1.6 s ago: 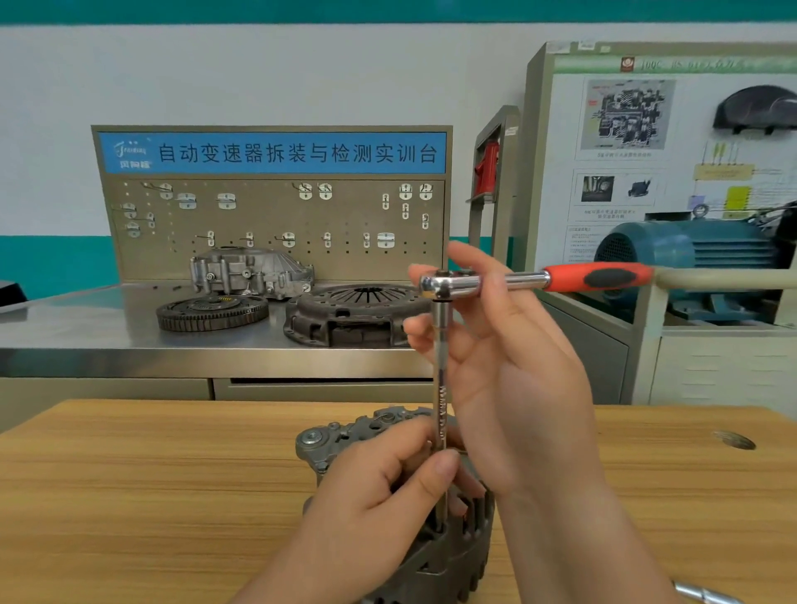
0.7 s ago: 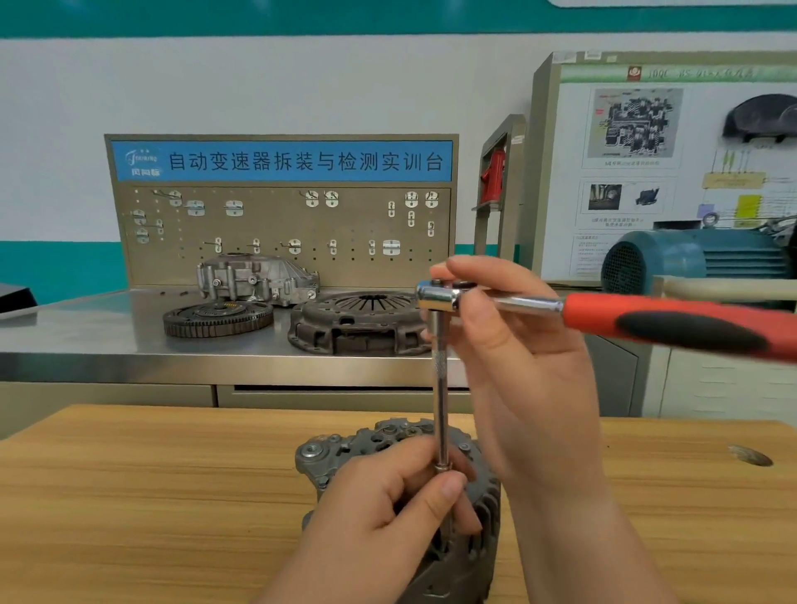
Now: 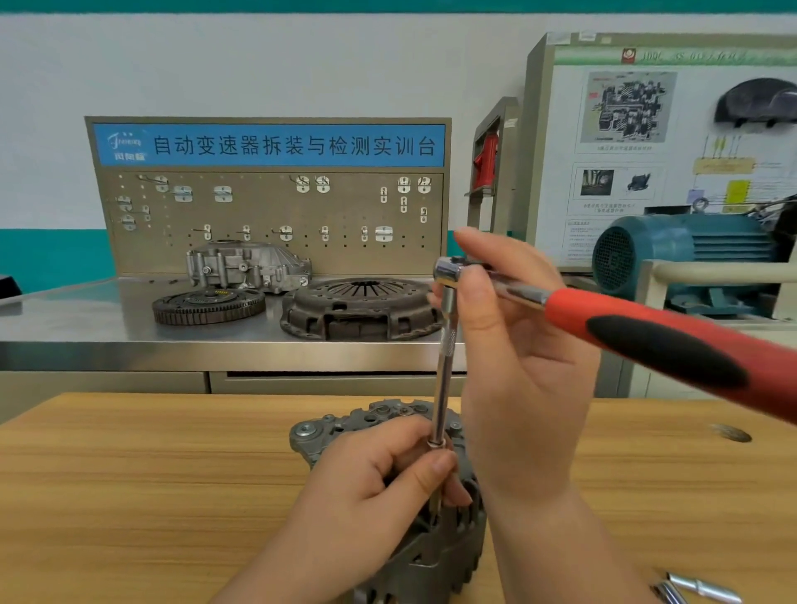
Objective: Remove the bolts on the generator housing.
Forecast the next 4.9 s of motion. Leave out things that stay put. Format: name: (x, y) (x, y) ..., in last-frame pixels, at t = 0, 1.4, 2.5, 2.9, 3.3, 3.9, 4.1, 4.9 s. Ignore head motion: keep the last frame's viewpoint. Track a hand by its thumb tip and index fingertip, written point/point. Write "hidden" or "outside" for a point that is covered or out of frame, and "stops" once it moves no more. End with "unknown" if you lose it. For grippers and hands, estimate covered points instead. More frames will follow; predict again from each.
red-handled ratchet wrench with extension and socket: (452, 273) (450, 271) (449, 270) (431, 269) (420, 272) (421, 272) (441, 271) (425, 273)
left hand: (450, 451)/(463, 442) (445, 446)/(466, 441) (444, 447)/(474, 421) (443, 451)/(459, 443) (447, 456)/(460, 446) (440, 450)/(456, 456) (443, 450)/(462, 455) (443, 459)/(461, 451)
right hand: (460, 278)/(451, 242) (487, 251)/(433, 233) (489, 256)/(435, 232) (468, 258)/(438, 221) (455, 266)/(421, 230) (442, 273)/(422, 244) (481, 257)/(427, 240) (423, 278)/(423, 233)

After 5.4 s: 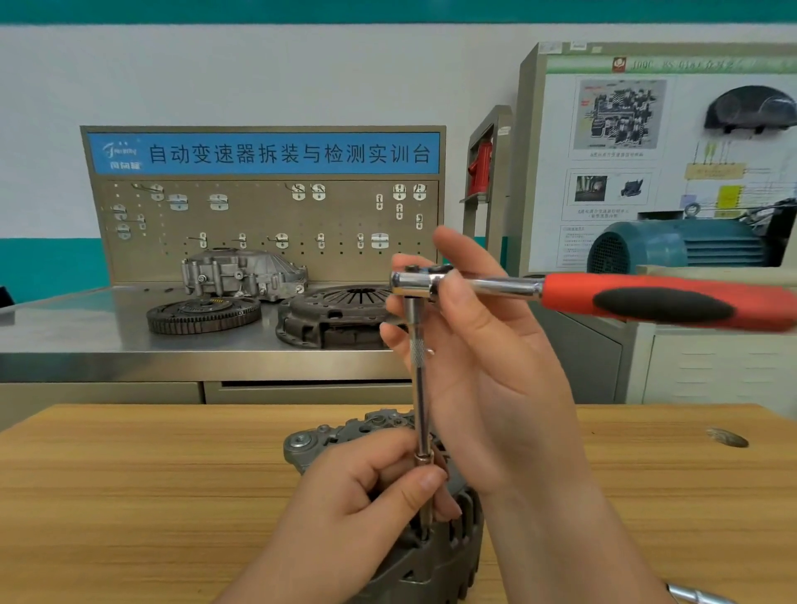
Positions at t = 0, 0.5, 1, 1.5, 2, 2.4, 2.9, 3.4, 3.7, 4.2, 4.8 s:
red-handled ratchet wrench with extension and socket: (417, 284) (413, 284) (415, 283) (419, 282) (422, 281) (440, 281) (431, 281) (439, 281) (419, 280) stops
right hand: (448, 288)/(422, 239) (440, 279)/(407, 232) (423, 282)/(412, 244) (443, 278)/(423, 246) (454, 273)/(415, 238) (478, 271)/(413, 250) (471, 271)/(405, 244) (476, 268)/(410, 246) (444, 275)/(415, 232) (441, 279)/(415, 234) (460, 268)/(416, 227)

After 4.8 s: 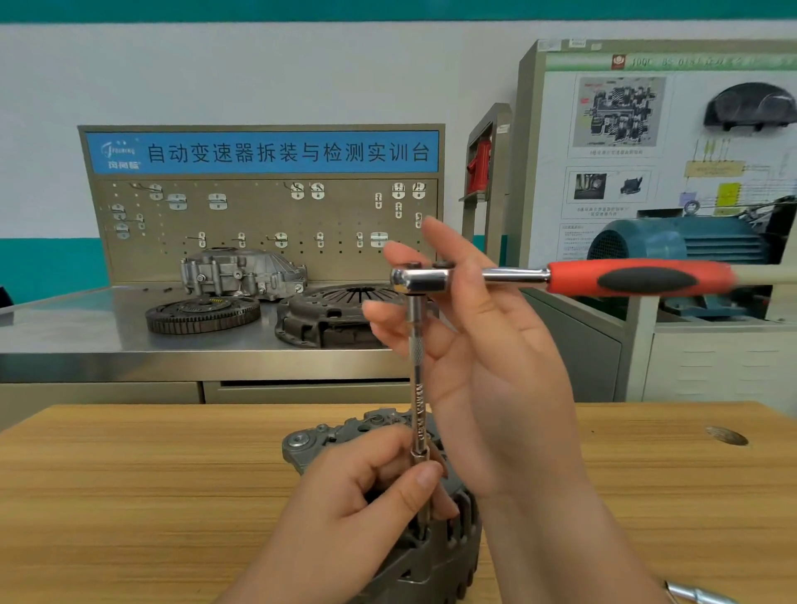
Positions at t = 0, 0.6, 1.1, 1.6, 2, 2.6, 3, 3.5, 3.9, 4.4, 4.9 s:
red-handled ratchet wrench with extension and socket: (421, 280) (410, 284) (411, 277) (429, 279) (419, 278) (421, 279) (419, 278) (416, 280) (443, 280) (443, 280) (432, 280)
right hand: (457, 267)/(412, 226) (452, 269)/(402, 237) (443, 276)/(413, 242) (447, 275)/(428, 242) (428, 280)/(421, 240) (433, 282)/(415, 236) (446, 273)/(423, 244) (459, 278)/(415, 241) (478, 263)/(416, 238) (484, 268)/(419, 240) (474, 266)/(412, 242)

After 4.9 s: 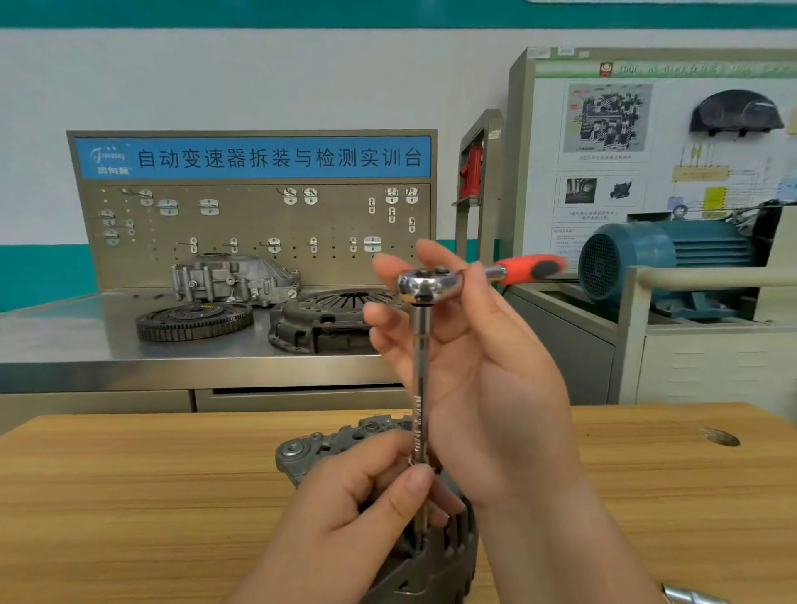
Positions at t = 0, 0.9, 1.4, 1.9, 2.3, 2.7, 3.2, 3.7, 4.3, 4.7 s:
red-handled ratchet wrench with extension and socket: (426, 286) (413, 282) (407, 283) (412, 282) (405, 283) (430, 282) (423, 280) (425, 279) (407, 281) (419, 279)
right hand: (468, 272)/(406, 249) (427, 281)/(402, 233) (420, 283)/(395, 234) (415, 282)/(401, 231) (428, 275)/(403, 242) (464, 270)/(396, 255) (461, 266)/(407, 248) (466, 259)/(404, 250) (439, 279)/(404, 227) (455, 262)/(399, 249)

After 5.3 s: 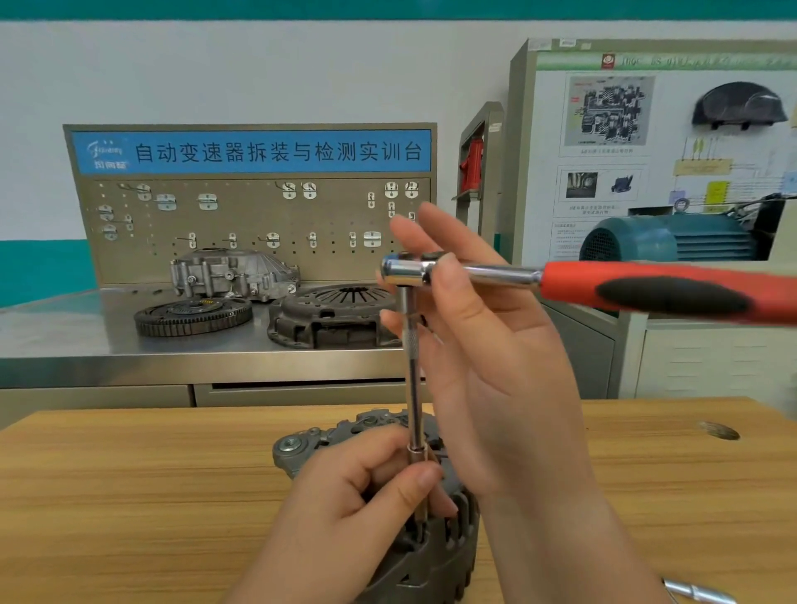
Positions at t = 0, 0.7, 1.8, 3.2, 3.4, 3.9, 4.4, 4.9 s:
red-handled ratchet wrench with extension and socket: (407, 270) (417, 269) (413, 270) (417, 272) (394, 277) (408, 270) (420, 270) (425, 271)
left hand: (431, 476)/(454, 451) (437, 471)/(454, 449) (435, 470)/(457, 447) (437, 475)/(454, 430) (436, 473)/(451, 437) (436, 469)/(454, 436) (432, 477)/(454, 441) (442, 478)/(456, 428)
right hand: (422, 269)/(405, 217) (470, 253)/(411, 217) (458, 255)/(395, 224) (462, 260)/(401, 228) (436, 268)/(398, 224) (446, 263)/(410, 217) (460, 254)/(402, 228) (469, 263)/(407, 226)

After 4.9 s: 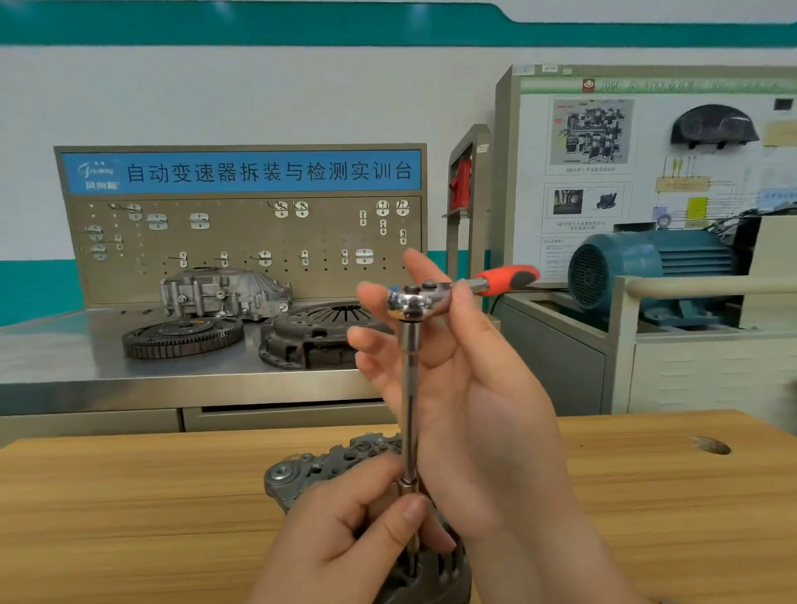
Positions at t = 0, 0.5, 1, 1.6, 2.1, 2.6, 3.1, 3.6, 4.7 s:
red-handled ratchet wrench with extension and socket: (415, 301) (425, 298) (422, 299) (390, 308) (420, 297) (416, 298) (415, 297) (406, 297) (409, 293)
left hand: (434, 511)/(448, 456) (426, 508)/(449, 462) (430, 498)/(443, 449) (431, 519)/(451, 477) (431, 497)/(450, 454) (430, 507)/(445, 456) (428, 496)/(444, 469) (423, 501)/(436, 473) (427, 512)/(433, 480)
right hand: (457, 297)/(396, 258) (461, 292)/(396, 265) (460, 287)/(394, 260) (441, 302)/(379, 257) (467, 295)/(412, 262) (453, 292)/(408, 266) (452, 294)/(410, 260) (436, 301)/(408, 263) (430, 299)/(410, 266)

